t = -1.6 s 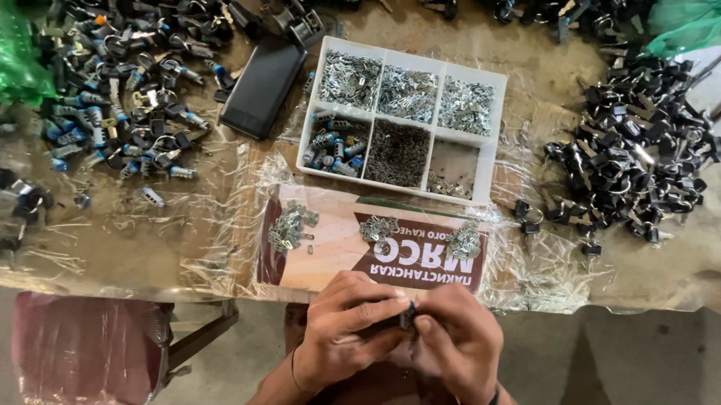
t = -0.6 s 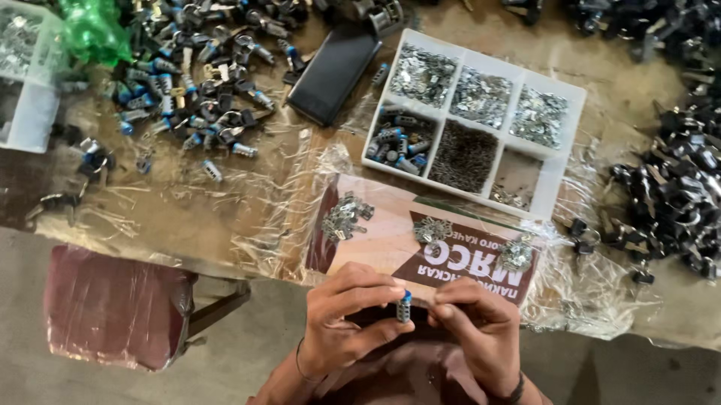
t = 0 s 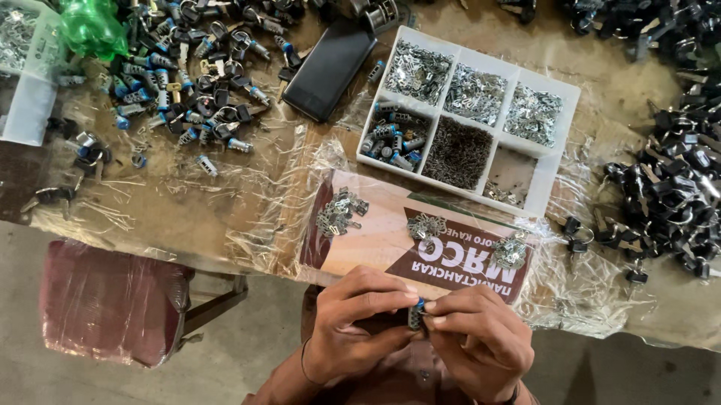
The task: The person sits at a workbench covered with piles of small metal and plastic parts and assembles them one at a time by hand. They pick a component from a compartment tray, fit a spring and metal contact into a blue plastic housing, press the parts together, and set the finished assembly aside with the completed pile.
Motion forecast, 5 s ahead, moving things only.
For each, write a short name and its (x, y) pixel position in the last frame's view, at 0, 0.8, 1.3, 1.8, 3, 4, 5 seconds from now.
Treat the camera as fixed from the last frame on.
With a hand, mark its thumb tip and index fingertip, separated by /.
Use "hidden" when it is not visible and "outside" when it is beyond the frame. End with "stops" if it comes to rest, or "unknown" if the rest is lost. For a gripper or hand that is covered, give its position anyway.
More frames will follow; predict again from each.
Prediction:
metal lock cylinder with blue tip: (416, 314) (394, 310) (341, 295) (395, 310) (327, 286) (419, 311) (410, 303)
left hand: (416, 330)/(412, 297) (400, 329)/(390, 292) (352, 313)/(333, 280) (400, 329)/(392, 290) (338, 306)/(318, 274) (416, 329)/(416, 293) (415, 324)/(410, 289)
right hand: (426, 320)/(441, 317) (396, 299)/(398, 282) (393, 293)/(397, 269) (415, 317)/(426, 312) (356, 281)/(366, 239) (435, 314)/(445, 309) (467, 302)/(481, 293)

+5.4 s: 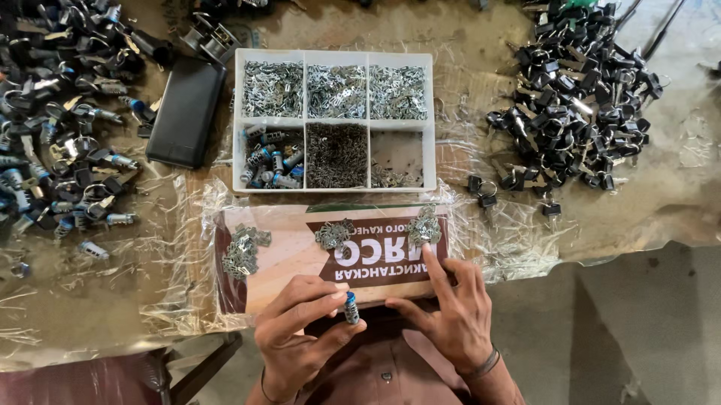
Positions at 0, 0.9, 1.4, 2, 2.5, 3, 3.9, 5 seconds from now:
metal lock cylinder with blue tip: (350, 308) (383, 320) (389, 319) (335, 312) (372, 310) (376, 315) (383, 291) (375, 268)
left hand: (362, 326)/(342, 295) (386, 337)/(373, 304) (388, 335)/(378, 308) (347, 329)/(325, 299) (374, 326)/(366, 295) (376, 330)/(364, 300) (360, 353)/(344, 313) (257, 249)/(238, 235)
right hand: (394, 304)/(431, 252) (397, 328)/(406, 322) (400, 326)/(402, 302) (385, 317)/(370, 299) (399, 316)/(407, 310) (391, 318)/(392, 316) (382, 300)/(384, 282) (370, 276)/(380, 266)

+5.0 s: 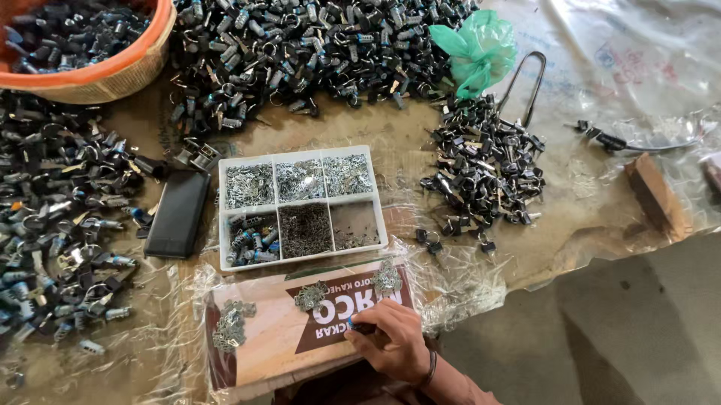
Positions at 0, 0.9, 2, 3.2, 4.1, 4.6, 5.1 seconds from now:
metal lock cylinder with blue tip: (354, 324) (358, 325) (375, 352) (349, 340) (341, 347) hidden hidden
black-headed keys on a ring: (428, 241) (428, 241) (428, 241) (397, 320) (360, 341) hidden hidden
black-headed keys on a ring: hidden hidden hidden hidden hidden (451, 229) (451, 249)
left hand: (243, 329)/(224, 317) (245, 321)/(232, 312) (354, 396)/(343, 353) (345, 345)/(343, 331) (338, 357)/(322, 344) (311, 351)/(296, 334) (344, 340)/(334, 326)
right hand: (350, 333)/(357, 322) (352, 332)/(360, 321) (379, 354)/(383, 338) (400, 334)/(396, 315) (364, 338)/(357, 327) (432, 233)/(439, 213) (435, 252)/(439, 241)

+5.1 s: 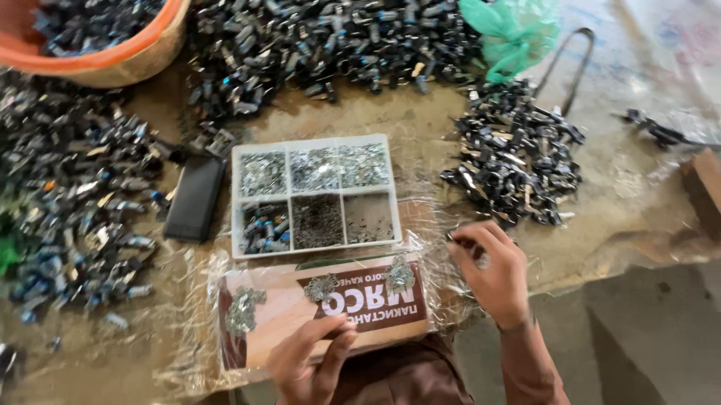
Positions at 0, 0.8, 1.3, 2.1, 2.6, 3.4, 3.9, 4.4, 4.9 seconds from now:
black-headed keys on a ring: (469, 245) (401, 312) (417, 283) (442, 235) stops
metal lock cylinder with blue tip: hidden hidden hidden hidden (359, 286) (311, 230) (318, 236) (316, 235) (313, 232)
left hand: (351, 332)/(342, 318) (380, 322)/(381, 315) (263, 232)/(258, 221) (258, 238)/(259, 229) (358, 295)/(348, 261) (320, 244)/(302, 217) (329, 248)/(304, 223) (326, 243)/(305, 221) (323, 241)/(304, 215)
right hand: (452, 247)/(457, 236) (423, 312)/(420, 287) (459, 223)/(459, 214) (435, 271)/(439, 254) (368, 277)/(360, 270) (333, 219)/(335, 215) (340, 230)/(338, 234) (338, 228)/(339, 213) (339, 220)/(341, 212)

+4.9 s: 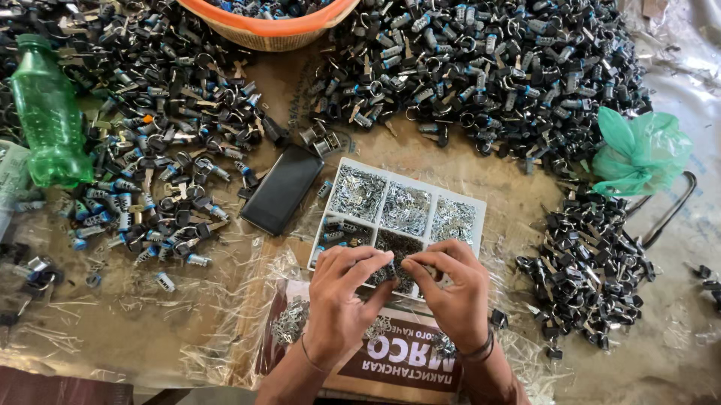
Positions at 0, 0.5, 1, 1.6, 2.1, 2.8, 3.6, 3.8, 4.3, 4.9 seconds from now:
right hand: (408, 264)/(413, 257) (405, 270)/(402, 269) (407, 270)/(405, 268) (403, 281)/(405, 272) (398, 256)/(400, 245) (408, 270)/(407, 266) (399, 278)/(403, 272) (410, 266)/(415, 256) (397, 256)/(399, 247) (404, 266)/(404, 266)

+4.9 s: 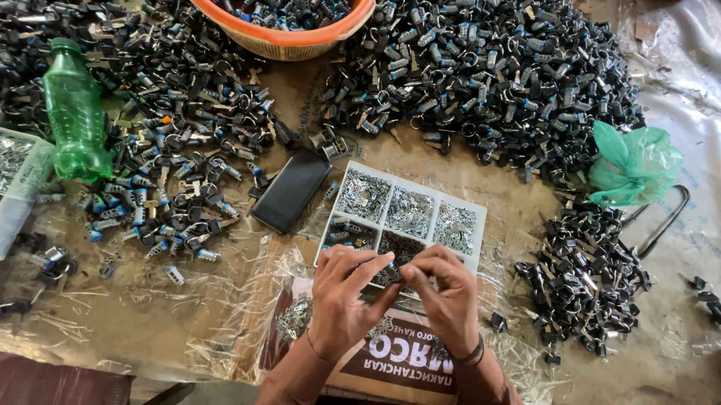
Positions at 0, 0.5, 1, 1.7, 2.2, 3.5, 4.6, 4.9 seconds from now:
metal lock cylinder with blue tip: (391, 272) (394, 274) (391, 272) (392, 274) (386, 273) (388, 402) (399, 396) outside
left hand: (398, 283)/(389, 253) (399, 284)/(392, 257) (394, 283)/(387, 254) (395, 283)/(392, 258) (392, 284)/(383, 258) outside/(391, 385) outside/(400, 379) outside/(408, 389)
right hand: (406, 268)/(406, 268) (410, 265)/(418, 260) (410, 268)/(412, 264) (405, 278)/(406, 275) (414, 256)/(418, 250) outside/(435, 367) (444, 370)/(447, 364) outside

